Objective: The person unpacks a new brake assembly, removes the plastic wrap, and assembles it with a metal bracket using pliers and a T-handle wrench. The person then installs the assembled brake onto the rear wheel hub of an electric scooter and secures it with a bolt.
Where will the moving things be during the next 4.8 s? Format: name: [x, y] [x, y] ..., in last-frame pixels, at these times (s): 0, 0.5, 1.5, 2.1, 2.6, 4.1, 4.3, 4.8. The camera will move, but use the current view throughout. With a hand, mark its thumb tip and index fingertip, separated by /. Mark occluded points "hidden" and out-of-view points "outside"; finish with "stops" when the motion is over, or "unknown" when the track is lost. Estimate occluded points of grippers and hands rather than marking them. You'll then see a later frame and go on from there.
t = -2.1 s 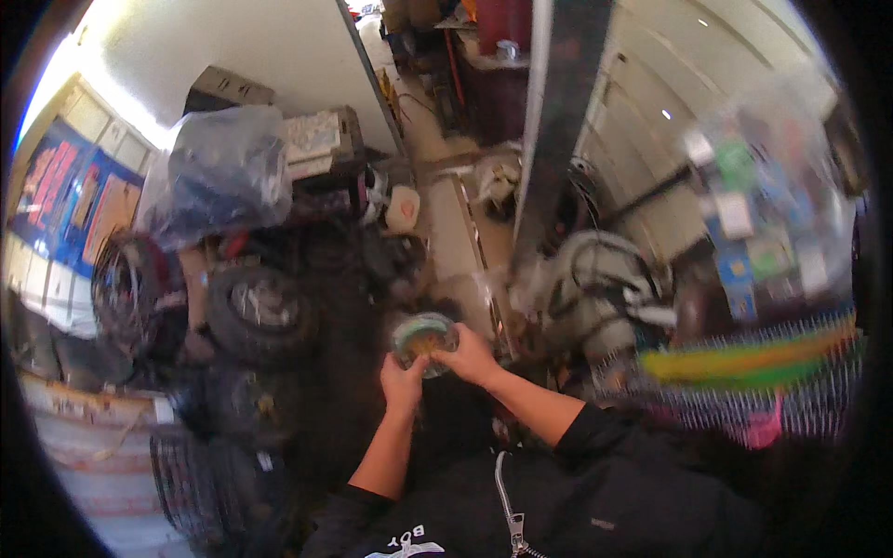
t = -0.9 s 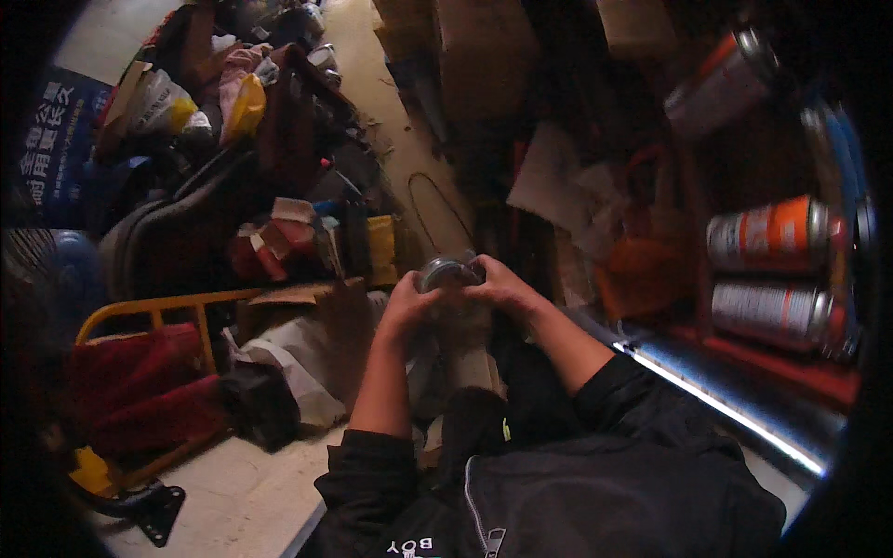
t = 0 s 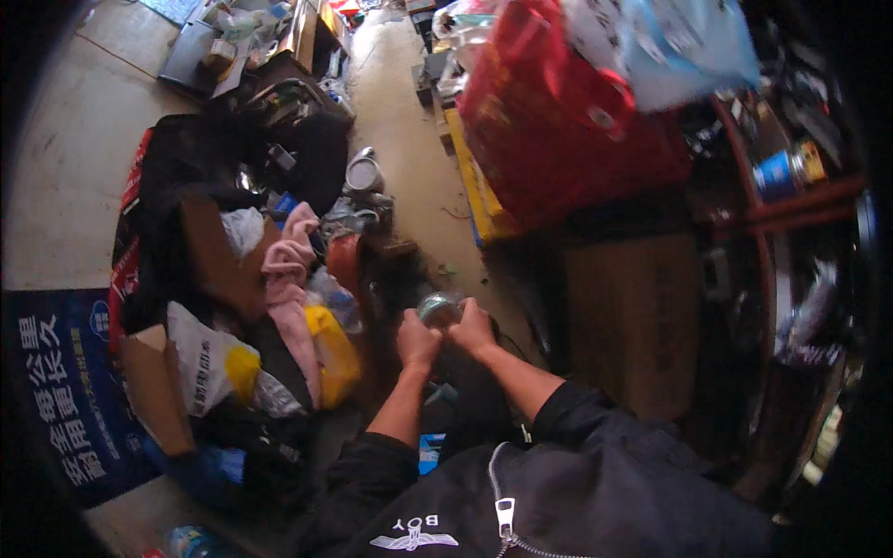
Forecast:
clear round plastic case: [440, 311] [302, 156] outside outside outside outside outside outside
green brake shoe ring: [440, 308] [302, 151] hidden hidden hidden hidden hidden hidden
round black and yellow paper label: hidden [303, 160] outside outside outside outside outside outside
left hand: [432, 324]/[416, 316] [297, 157]/[292, 155] outside outside outside outside outside outside
right hand: [438, 321]/[459, 306] [307, 159]/[316, 155] outside outside outside outside outside outside

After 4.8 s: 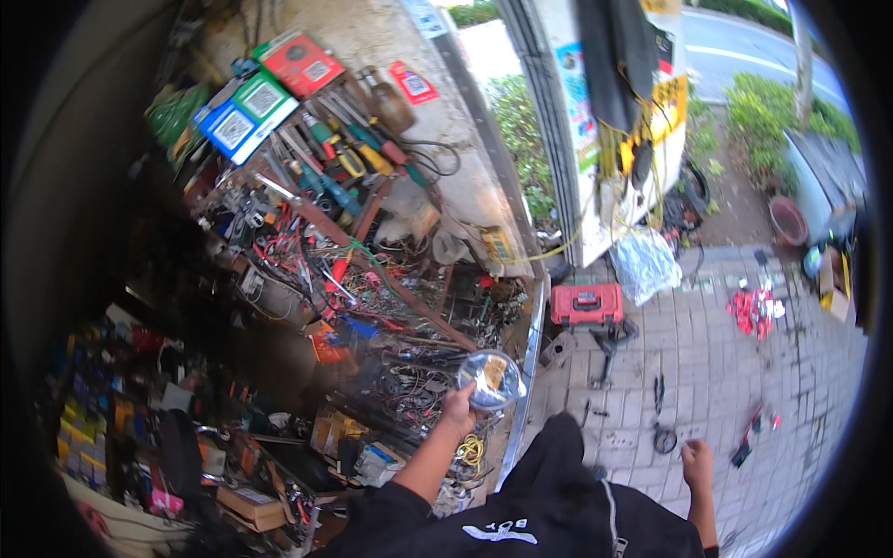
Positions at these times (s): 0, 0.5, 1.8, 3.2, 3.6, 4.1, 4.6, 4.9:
clear round plastic case: [490, 381] [442, 401] [428, 347] [721, 299] [722, 296] [701, 278] [677, 275] [598, 278]
round black and yellow paper label: [491, 378] [441, 398] [429, 344] [723, 299] [725, 295] [704, 277] [679, 274] [601, 276]
thin metal pick tool: hidden hidden [309, 115] [759, 296] [741, 303] [793, 258] [740, 259] [702, 270]
left hand: [473, 381]/[478, 379] [414, 406]/[425, 400] [391, 347]/[402, 346] [707, 277]/[697, 277] [711, 271]/[698, 271] [686, 261]/[675, 265] [657, 255]/[649, 260] [573, 262]/[580, 268]
right hand: [684, 448]/[687, 446] [330, 187]/[341, 185] [305, 133]/[316, 147] [765, 307]/[765, 306] [747, 323]/[751, 323] [803, 288]/[805, 271] [730, 305]/[733, 301] [712, 298]/[709, 284]

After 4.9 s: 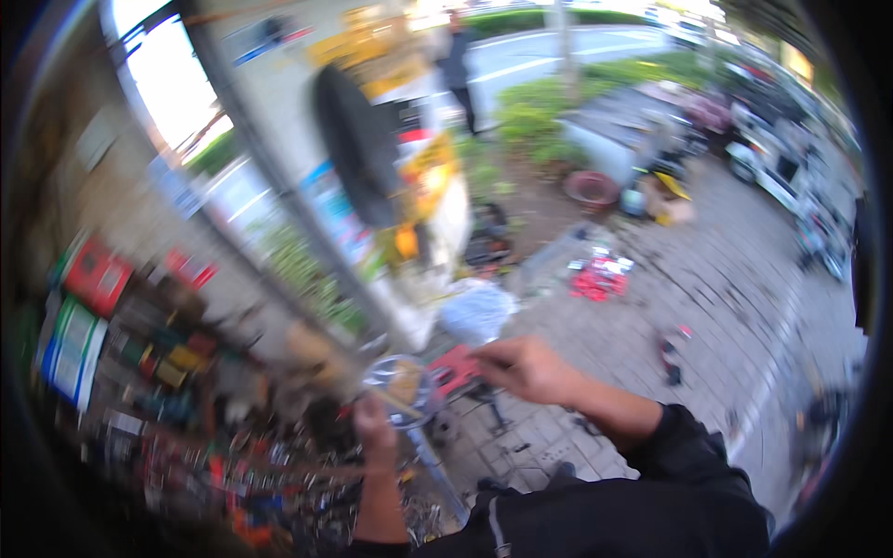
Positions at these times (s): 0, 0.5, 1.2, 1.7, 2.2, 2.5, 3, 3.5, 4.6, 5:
clear round plastic case: [399, 389] [354, 490] [301, 448] [465, 404] [541, 394] [556, 417] [554, 439] [413, 477] [367, 474] [528, 429]
round black and yellow paper label: [400, 386] [353, 487] [301, 446] [467, 403] [544, 393] [558, 414] [556, 438] [414, 475] [363, 473] [528, 427]
thin metal pick tool: [467, 354] [398, 403] [318, 451] [468, 413] [545, 408] [558, 425] [580, 444] [390, 396] hidden hidden
left hand: [368, 390]/[380, 389] [355, 497]/[344, 490] [278, 454]/[270, 443] [438, 404]/[432, 384] [540, 411]/[513, 383] [560, 431]/[546, 428] [550, 455]/[534, 444] [410, 487]/[405, 478] [365, 492]/[362, 484] [519, 432]/[518, 425]
right hand: [490, 372]/[482, 361] [194, 388]/[195, 379] [335, 458]/[331, 446] [475, 413]/[478, 437] [558, 404]/[562, 419] [570, 427]/[570, 441] [585, 449]/[592, 460] [410, 411]/[394, 397] [354, 476]/[341, 449] [534, 431]/[550, 407]

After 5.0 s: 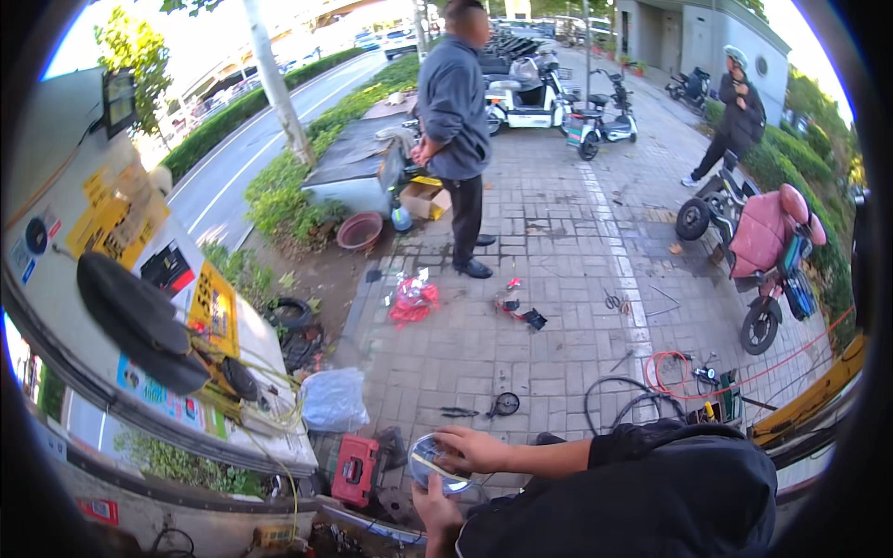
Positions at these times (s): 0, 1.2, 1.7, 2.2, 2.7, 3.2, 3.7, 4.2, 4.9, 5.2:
clear round plastic case: [438, 465] [581, 336] [567, 314] [557, 243] [552, 228] [532, 231] [553, 208] [550, 191] [558, 153] [553, 143]
green brake shoe ring: hidden [576, 338] hidden hidden hidden [533, 228] hidden hidden hidden hidden
round black and yellow paper label: [437, 463] hidden [569, 314] [556, 242] hidden hidden hidden hidden [559, 153] [553, 146]
left hand: [433, 472]/[429, 468] [590, 336]/[575, 340] [560, 309]/[551, 307] [552, 239]/[535, 237] [556, 230]/[539, 215] [532, 240]/[508, 239] [549, 209]/[534, 199] [541, 190]/[532, 184] [543, 149]/[539, 150] [535, 138]/[529, 139]
right hand: [444, 463]/[438, 435] [586, 337]/[585, 337] [584, 311]/[581, 315] [562, 238]/[566, 242] [558, 226]/[560, 225] [545, 224]/[545, 215] [549, 200]/[550, 213] [550, 186]/[547, 194] [560, 150]/[548, 156] [555, 140]/[545, 145]

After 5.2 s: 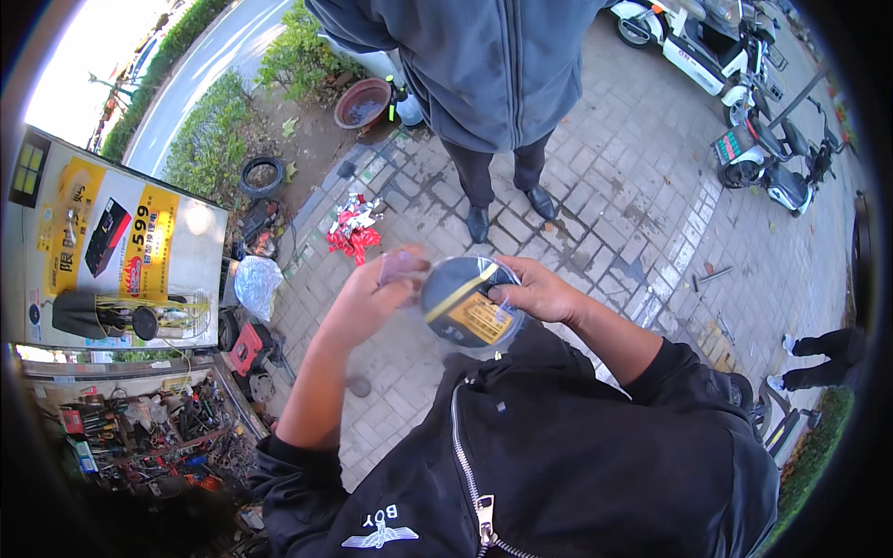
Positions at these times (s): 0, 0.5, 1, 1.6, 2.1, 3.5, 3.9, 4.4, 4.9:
clear round plastic case: [472, 303] [458, 291] [467, 277] [473, 276] [469, 286] [466, 250] [457, 240] [479, 255] [458, 251]
green brake shoe ring: hidden hidden hidden [474, 268] [469, 280] [468, 256] [458, 245] [482, 259] [465, 257]
round black and yellow paper label: [470, 303] [457, 292] [464, 279] [476, 284] [495, 303] [466, 322] [452, 325] [369, 305] hidden
left hand: [405, 281]/[419, 252] [369, 289]/[383, 264] [423, 284]/[411, 243] [474, 298]/[457, 271] [494, 322]/[488, 283] [454, 314]/[455, 301] [454, 323]/[446, 294] [370, 298]/[370, 303] [466, 294]/[472, 277]
right hand: [490, 296]/[473, 275] [488, 287]/[473, 270] [483, 281]/[482, 263] [497, 267]/[484, 269] [510, 270]/[480, 279] [501, 240]/[482, 239] [492, 229]/[473, 227] [510, 239]/[496, 235] [492, 243]/[482, 242]

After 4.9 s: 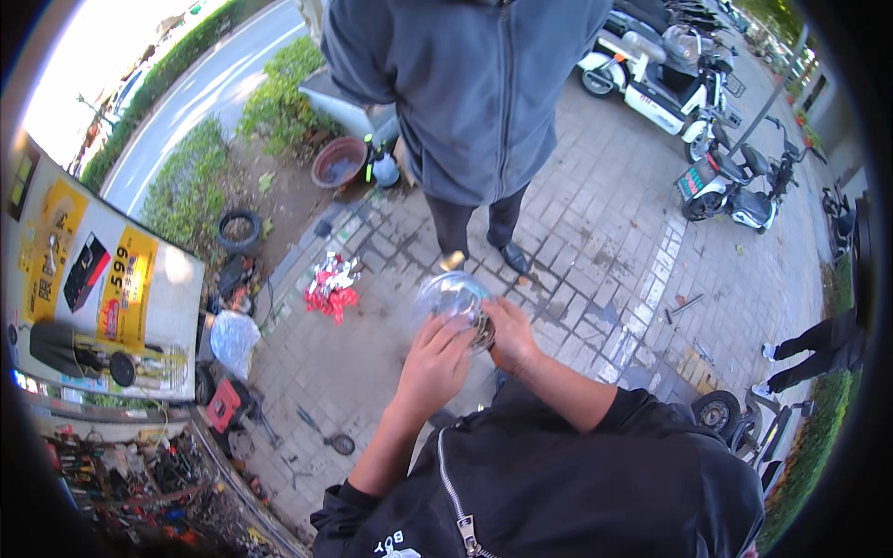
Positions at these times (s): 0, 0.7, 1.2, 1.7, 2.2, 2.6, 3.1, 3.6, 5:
clear round plastic case: [455, 310] [444, 330] [444, 323] [437, 333] [434, 322] [450, 345] [431, 361] [369, 340] [369, 340]
green brake shoe ring: [460, 315] [450, 335] [453, 328] [444, 331] [442, 330] [430, 335] [396, 359] [418, 410] [430, 415]
left hand: [466, 349]/[471, 334] [469, 349]/[432, 321] [476, 341]/[462, 332] [461, 348]/[452, 346] [452, 341]/[447, 334] [432, 345]/[433, 337] [393, 372]/[397, 353] [375, 403]/[420, 391] [381, 397]/[432, 419]
right hand: [484, 301]/[473, 300] [463, 324]/[456, 324] [469, 319]/[462, 318] [455, 327]/[449, 330] [457, 316]/[452, 324] [463, 336]/[463, 350] [444, 354]/[441, 360] [406, 381]/[389, 371] [430, 378]/[419, 379]

